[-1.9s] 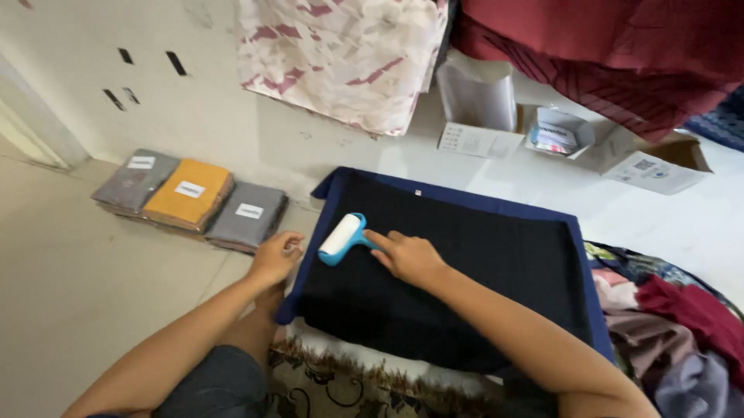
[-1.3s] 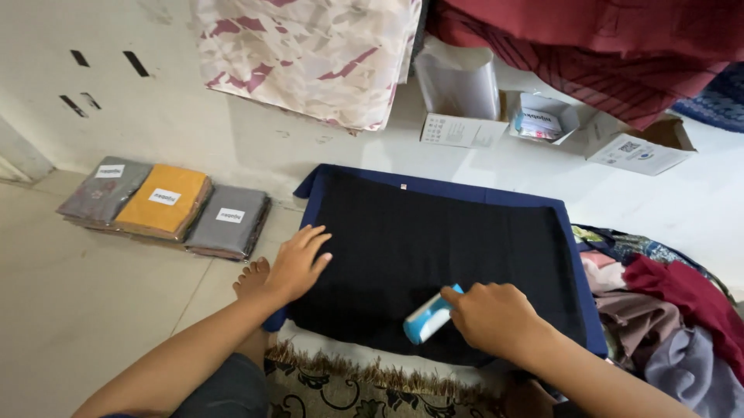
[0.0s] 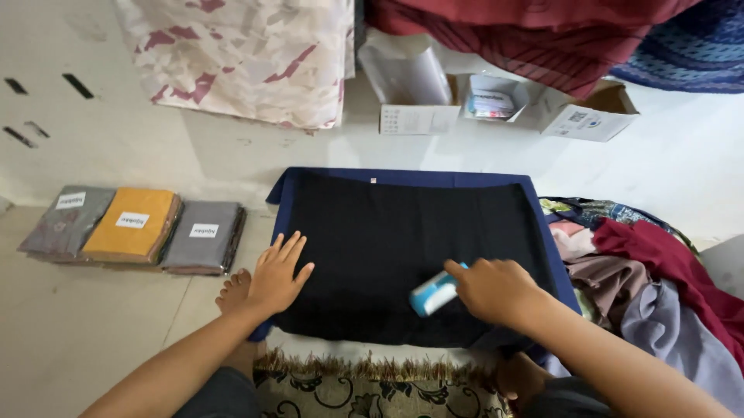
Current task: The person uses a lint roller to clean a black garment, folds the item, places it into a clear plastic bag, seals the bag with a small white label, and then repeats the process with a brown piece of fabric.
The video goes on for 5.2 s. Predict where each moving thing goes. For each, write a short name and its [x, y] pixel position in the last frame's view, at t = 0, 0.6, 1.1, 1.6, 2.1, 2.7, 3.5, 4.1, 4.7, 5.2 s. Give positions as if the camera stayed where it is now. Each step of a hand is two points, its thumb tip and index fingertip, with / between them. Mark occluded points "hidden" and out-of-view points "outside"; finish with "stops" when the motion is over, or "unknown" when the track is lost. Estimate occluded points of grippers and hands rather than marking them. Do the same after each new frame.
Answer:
blue and white lint roller: [439, 291] [378, 186] [482, 297] [441, 189] [486, 262] [486, 209] [534, 277] [507, 181] [565, 285] [620, 77]
left hand: [312, 264]/[304, 239] [311, 262]/[303, 237] [311, 265]/[305, 239] [310, 264]/[301, 237] [307, 266]/[299, 238] [306, 265]/[298, 238] [307, 264]/[298, 237] [306, 265]/[297, 237] [303, 265]/[295, 237] [296, 256]/[287, 233]
right hand: [466, 288]/[453, 269] [398, 197]/[397, 187] [512, 289]/[500, 270] [457, 197]/[461, 184] [517, 260]/[513, 244] [506, 220]/[512, 202] [566, 275]/[561, 261] [524, 197]/[531, 181] [599, 286]/[595, 273] [653, 112]/[664, 94]

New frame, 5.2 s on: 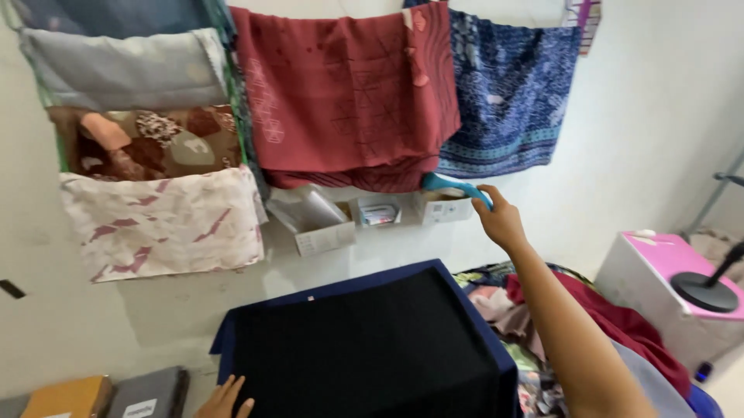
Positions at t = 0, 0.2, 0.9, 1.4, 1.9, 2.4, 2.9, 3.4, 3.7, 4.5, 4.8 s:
blue and white lint roller: [455, 186] [455, 197] [472, 207] stops
black garment: [358, 354] [358, 354] [360, 365] [366, 371] [366, 368] [360, 375] [365, 369] [361, 360] [366, 375] [371, 393] [367, 397]
left hand: [254, 398]/[242, 376] [249, 403]/[240, 382] outside outside outside [245, 361]/[242, 361] [259, 320]/[260, 312] [253, 314]/[251, 310] [235, 365]/[232, 357] outside [244, 389]/[242, 383]
right hand: [476, 202]/[478, 190] [467, 206]/[471, 198] [521, 378]/[518, 385] [508, 398]/[508, 384] [508, 403]/[501, 397] [448, 307]/[448, 299] [440, 290]/[440, 279] [447, 282]/[448, 275] [482, 311]/[471, 295] [516, 381]/[502, 384] [472, 339]/[469, 326]

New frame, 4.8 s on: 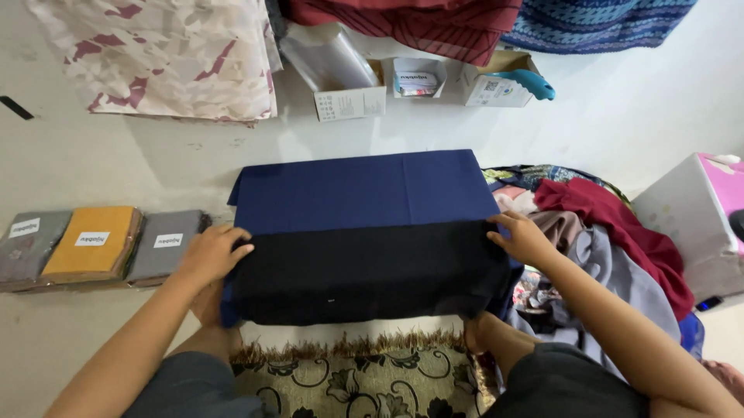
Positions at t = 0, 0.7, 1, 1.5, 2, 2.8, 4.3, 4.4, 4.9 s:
blue and white lint roller: [527, 81] [527, 81] [527, 81] [527, 81] [527, 81] [527, 81] [256, 186] [267, 190] [301, 182]
black garment: [370, 272] [379, 269] [375, 288] [367, 205] [358, 206] [353, 220] stops
left hand: [250, 246]/[248, 241] [258, 242]/[253, 238] [218, 273]/[215, 276] [231, 137]/[225, 132] [262, 159]/[257, 156] [276, 195]/[263, 181] [229, 196]/[226, 184] [237, 198]/[233, 186] [264, 211]/[258, 195]
right hand: [489, 236]/[489, 222] [498, 235]/[500, 232] [541, 263]/[537, 263] [510, 122]/[517, 118] [447, 148]/[458, 144] [535, 151]/[531, 142] [278, 195]/[270, 181] [284, 198]/[293, 194] [318, 192]/[322, 182]

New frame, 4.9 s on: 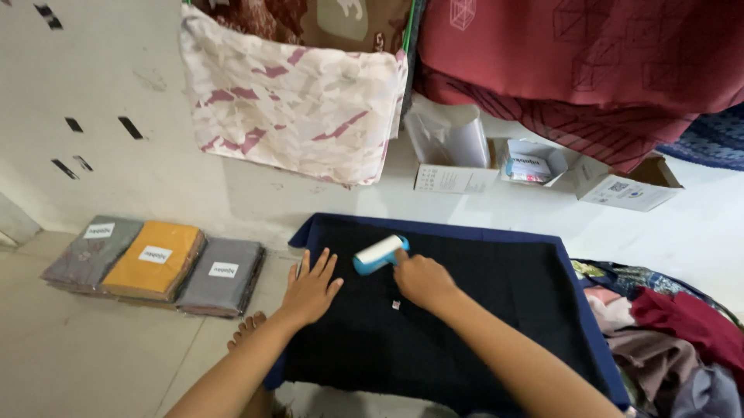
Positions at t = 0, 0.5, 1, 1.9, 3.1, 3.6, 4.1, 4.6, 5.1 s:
blue and white lint roller: [382, 255] [403, 279] [420, 244] [468, 250] [508, 249] [537, 271] [570, 297] [704, 197] [656, 196]
left hand: [338, 281]/[333, 259] [338, 281]/[331, 258] [337, 282]/[329, 260] [337, 283]/[330, 260] [336, 280]/[329, 258] [336, 283]/[329, 261] [337, 287]/[329, 261] [336, 286]/[329, 257] [365, 322]/[367, 291]
right hand: [401, 272]/[404, 260] [424, 291]/[426, 280] [432, 266]/[438, 250] [484, 275]/[489, 258] [522, 264]/[528, 257] [558, 283]/[565, 281] [593, 307]/[596, 303] [743, 236]/[731, 214] [679, 203]/[687, 199]

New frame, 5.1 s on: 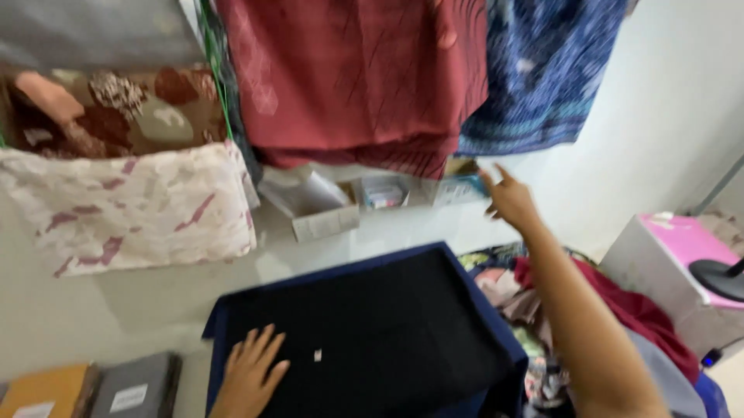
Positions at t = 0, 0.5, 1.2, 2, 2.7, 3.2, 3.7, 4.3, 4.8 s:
black garment: [355, 343] [355, 343] [350, 335] [346, 293] [344, 299] [341, 299] [350, 292] [352, 292] [354, 297]
left hand: [284, 368]/[279, 336] outside/[325, 373] outside/[249, 414] [215, 292]/[215, 299] [227, 303]/[221, 305] [226, 301]/[218, 303] [225, 299]/[220, 300] [228, 292]/[221, 285] [224, 295]/[223, 291]
right hand: [481, 175]/[493, 169] [428, 396]/[398, 354] [505, 348]/[480, 337] [452, 236]/[455, 235] [440, 249]/[444, 246] [436, 246]/[440, 242] [435, 242]/[435, 235] [434, 242]/[433, 238] [453, 243]/[455, 241]

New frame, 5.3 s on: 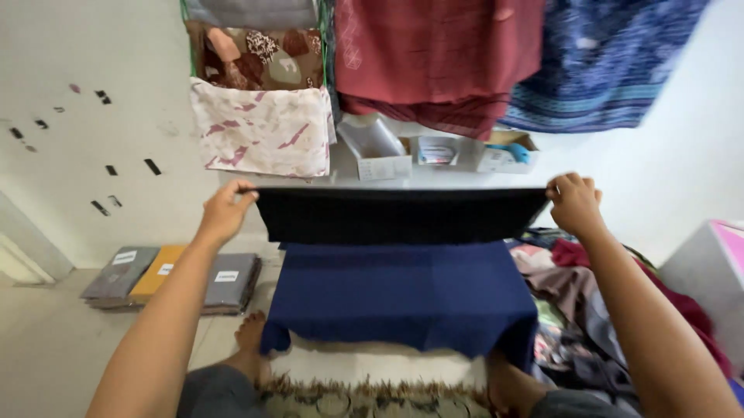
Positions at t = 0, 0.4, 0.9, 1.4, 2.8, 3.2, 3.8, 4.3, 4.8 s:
black garment: [399, 216] [418, 213] [431, 225] [398, 263] [387, 247] [385, 252] [385, 234] stops
left hand: [254, 198]/[254, 194] [232, 151]/[234, 142] [227, 165]/[233, 156] [233, 245]/[239, 235] [291, 276]/[279, 288] [286, 281]/[275, 288] [350, 261]/[348, 246] [333, 262]/[322, 241] [315, 263]/[301, 247]
right hand: [548, 194]/[551, 191] [613, 167]/[610, 161] [680, 197]/[680, 191] [585, 243]/[582, 235] [492, 273]/[505, 281] [500, 276]/[511, 279] [415, 261]/[413, 245] [478, 266]/[486, 248] [508, 173]/[525, 166]

